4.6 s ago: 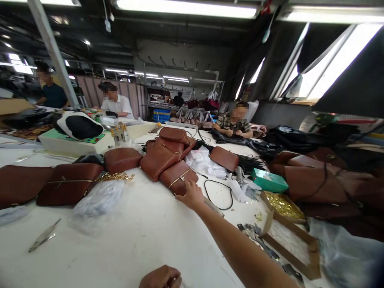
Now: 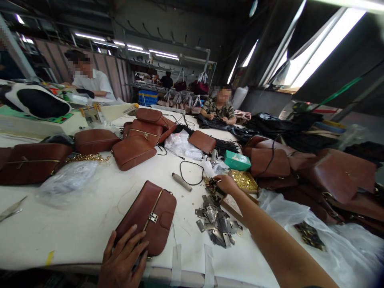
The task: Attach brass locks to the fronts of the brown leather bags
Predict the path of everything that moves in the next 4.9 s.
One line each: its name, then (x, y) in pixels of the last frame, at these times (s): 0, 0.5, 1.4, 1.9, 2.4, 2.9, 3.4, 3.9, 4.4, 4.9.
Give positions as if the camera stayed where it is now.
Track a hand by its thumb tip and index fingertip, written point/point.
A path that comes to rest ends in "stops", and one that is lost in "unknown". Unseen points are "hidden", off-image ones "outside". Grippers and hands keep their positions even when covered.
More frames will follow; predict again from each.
brown leather bag with brass trim: (148, 218) (148, 218) (148, 218) (148, 218) (148, 218) (148, 218) (148, 218) (148, 217) (128, 224) (146, 224)
small brass lock piece: (215, 181) (212, 180) outside (157, 266) (162, 272) outside outside (178, 276) (183, 270) (192, 263)
left hand: (142, 252)/(150, 243) (144, 254)/(150, 242) (139, 285)/(146, 272) (149, 271)/(155, 263) (160, 287)/(159, 281) outside/(165, 275) (168, 284)/(169, 284) (170, 222)/(180, 221) (148, 212)/(161, 211) (158, 203)/(153, 198)
right hand: (214, 180)/(215, 179) (213, 181)/(211, 178) outside/(153, 274) (161, 274)/(162, 263) (165, 279)/(166, 279) outside outside (181, 278)/(181, 283) (185, 269)/(185, 277) (195, 266)/(195, 270)

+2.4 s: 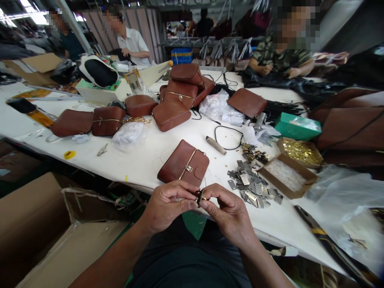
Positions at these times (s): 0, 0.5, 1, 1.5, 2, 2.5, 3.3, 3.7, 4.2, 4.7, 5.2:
brown leather bag with brass trim: (184, 166) (184, 166) (184, 166) (185, 168) (170, 171) (185, 171) (195, 176) (194, 178) (196, 180) stops
small brass lock piece: (200, 198) (203, 209) (204, 213) (211, 210) (215, 208) (226, 202) (204, 174) (204, 174) (202, 175) (202, 175) (207, 177)
left hand: (198, 205)/(197, 201) (198, 207)/(202, 199) (204, 205)/(204, 207) (205, 174)/(215, 176) (186, 165)/(196, 166) (195, 154)/(191, 149) (191, 168)/(198, 165) (191, 172)/(200, 170) (193, 178)/(199, 176) (192, 177)/(194, 177) (192, 176)/(200, 176)
right hand: (201, 202)/(202, 203) (205, 212)/(206, 213) (207, 219)/(208, 221) (213, 211)/(213, 215) (217, 207)/(216, 213) (229, 204)/(228, 207) (203, 177)/(203, 179) (204, 176)/(204, 180) (203, 178)/(202, 182) (204, 178)/(205, 183) (203, 178)/(207, 179)

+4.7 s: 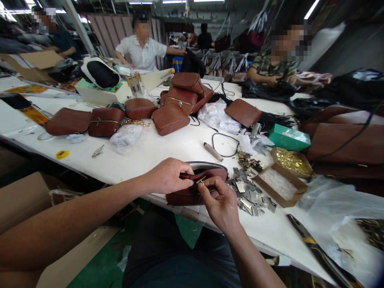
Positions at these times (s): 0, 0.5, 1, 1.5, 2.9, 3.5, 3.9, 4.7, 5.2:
brown leather bag with brass trim: (193, 185) (196, 187) (195, 185) (199, 185) (181, 247) (159, 263) (165, 252) (167, 249) (171, 242)
small brass lock piece: (200, 182) (205, 184) (205, 182) (204, 182) (188, 221) (170, 219) (177, 215) (174, 213) hidden
left hand: (191, 183)/(192, 183) (191, 183)/(198, 183) (191, 181)/(198, 182) (194, 187)/(197, 177) (180, 213)/(185, 209) (164, 227)/(171, 218) (168, 224)/(177, 217) (170, 222)/(177, 214) (169, 220)/(177, 211)
right hand: (202, 184)/(203, 190) (201, 185)/(205, 186) (201, 183)/(206, 185) (198, 185)/(203, 186) (197, 219)/(193, 219) (169, 227)/(175, 231) (178, 219)/(180, 222) (180, 217)/(178, 227) (182, 227)/(183, 225)

